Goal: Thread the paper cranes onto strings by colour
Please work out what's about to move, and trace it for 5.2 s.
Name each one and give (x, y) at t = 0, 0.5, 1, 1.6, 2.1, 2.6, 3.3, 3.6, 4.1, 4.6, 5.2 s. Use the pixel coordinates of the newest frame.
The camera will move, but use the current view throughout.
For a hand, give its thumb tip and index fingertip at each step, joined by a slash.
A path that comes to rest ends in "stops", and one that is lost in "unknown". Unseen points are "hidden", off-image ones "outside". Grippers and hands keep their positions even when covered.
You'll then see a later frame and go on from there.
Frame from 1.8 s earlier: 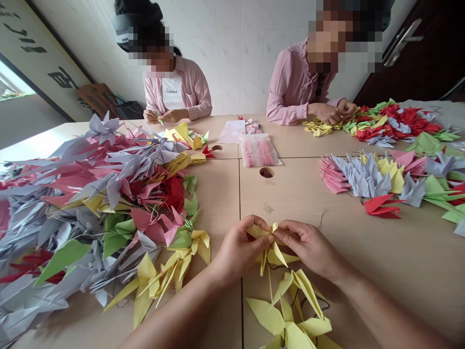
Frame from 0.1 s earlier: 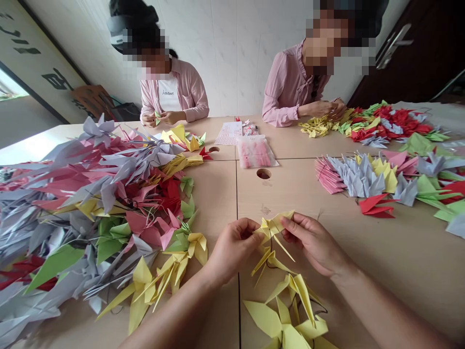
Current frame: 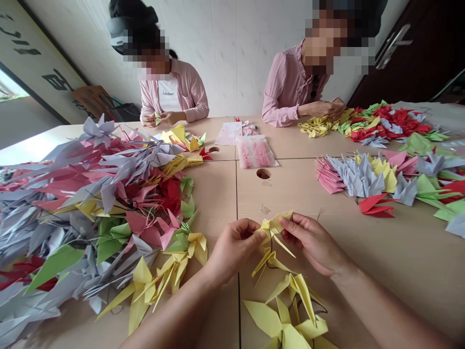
string of yellow paper cranes: (283, 287) (280, 288) (280, 278) (280, 274) (280, 273) (286, 278) (287, 274) (285, 273) (285, 274) (287, 278) (283, 266)
left hand: (268, 231)/(264, 236) (270, 228)/(264, 242) (266, 227)/(259, 237) (255, 215)/(245, 231) (256, 215)/(245, 232) (253, 230)/(257, 220) (263, 235)/(264, 227) (259, 234)/(257, 246) (252, 231)/(253, 230) (294, 279)/(272, 273) (279, 263)/(271, 255)
right hand: (279, 219)/(279, 229) (272, 228)/(271, 235) (276, 220)/(280, 236) (283, 213)/(284, 226) (284, 213)/(285, 225) (288, 207)/(286, 215) (279, 227)/(281, 238) (278, 230)/(283, 240) (283, 223)/(288, 233) (301, 255)/(305, 254) (287, 250)/(303, 258)

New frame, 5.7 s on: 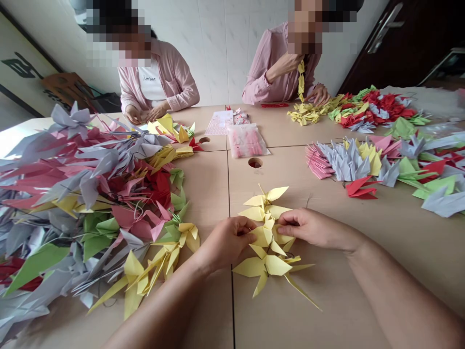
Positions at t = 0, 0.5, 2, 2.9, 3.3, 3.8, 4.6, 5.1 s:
string of yellow paper cranes: (269, 242) (271, 242) (271, 229) (271, 232) (272, 234) (271, 234) (273, 225) (272, 222)
left hand: (258, 236)/(263, 236) (258, 237)/(263, 236) (266, 240)/(264, 241) (264, 242)/(264, 230) (273, 256)/(270, 227) (259, 241)/(260, 217) (273, 252)/(266, 249) (264, 246)/(268, 246)
right hand: (275, 230)/(283, 238) (274, 230)/(272, 235) (284, 244)/(278, 242) (277, 237)/(284, 245) (273, 247)/(273, 249) (270, 234)/(279, 241) (291, 265)/(299, 267) (289, 255)/(300, 265)

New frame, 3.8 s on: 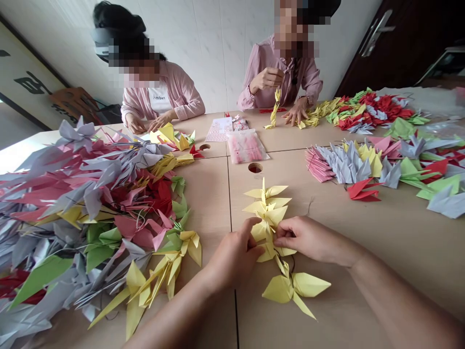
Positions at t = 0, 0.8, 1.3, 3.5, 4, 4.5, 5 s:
string of yellow paper cranes: (273, 240) (275, 232) (274, 228) (274, 226) (274, 226) (273, 225) (260, 239)
left hand: (262, 248)/(262, 223) (276, 259)/(269, 256) (267, 253)/(271, 253) unknown
right hand: (273, 241)/(282, 247) (294, 272)/(304, 274) (292, 262)/(304, 272) (289, 212)/(296, 218) (288, 213)/(295, 218) (283, 189)/(283, 189) (279, 193)/(280, 184)

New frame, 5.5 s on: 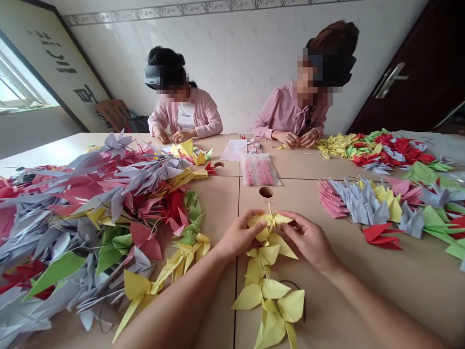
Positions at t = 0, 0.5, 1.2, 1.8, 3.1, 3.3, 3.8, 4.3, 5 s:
left hand: (268, 220)/(266, 215) (272, 230)/(264, 214) (269, 231)/(262, 209) (279, 237)/(275, 231) (261, 222)/(253, 207) (265, 227)/(255, 208) (267, 227)/(249, 201) (266, 226)/(250, 201) (273, 227)/(274, 225)
right hand: (280, 224)/(277, 215) (276, 233)/(269, 217) (282, 222)/(280, 227) (280, 224)/(280, 227) (284, 229)/(282, 227) (277, 239)/(275, 236) (277, 233)/(273, 230) (275, 234)/(274, 225) (276, 229)/(273, 229)

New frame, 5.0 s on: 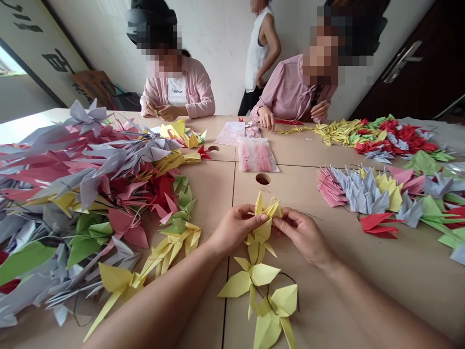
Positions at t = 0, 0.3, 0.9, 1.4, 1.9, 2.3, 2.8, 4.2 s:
string of yellow paper cranes: (262, 264) (263, 261) (264, 262) (265, 262) (266, 263) (268, 257) (272, 253) (273, 257)
left hand: (270, 217)/(270, 214) (269, 215)/(270, 214) (270, 218)/(266, 216) (278, 225)/(272, 220) (284, 230)/(268, 220) (268, 211)/(265, 208) (270, 233)/(272, 222) (275, 225)/(267, 212)
right hand: (273, 219)/(268, 218) (272, 218)/(268, 215) (272, 219)/(274, 208) (271, 221)/(272, 223) (269, 224)/(271, 226) (285, 205)/(281, 209) (288, 201)/(285, 206) (278, 220)/(273, 228)

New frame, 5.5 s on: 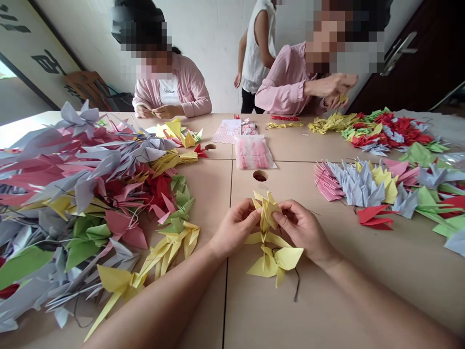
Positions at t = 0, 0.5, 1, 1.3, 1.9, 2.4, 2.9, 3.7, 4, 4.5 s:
string of yellow paper cranes: (270, 236) (270, 233) (270, 238) (276, 231) (280, 222) (270, 213) (264, 225) (267, 220) stops
left hand: (267, 208)/(267, 208) (273, 220)/(265, 203) (276, 220)/(262, 208) (267, 216)/(264, 200) (267, 227)/(267, 208) (259, 209)/(252, 206) (260, 214)/(253, 200) (258, 210)/(257, 203) (259, 207)/(256, 203) (258, 203)/(252, 206)
right hand: (273, 214)/(273, 215) (270, 216)/(267, 214) (268, 217)/(270, 223) (281, 201)/(280, 206) (287, 197)/(284, 201) (284, 206)/(278, 204) (276, 221)/(270, 219) (277, 209)/(273, 211) stops

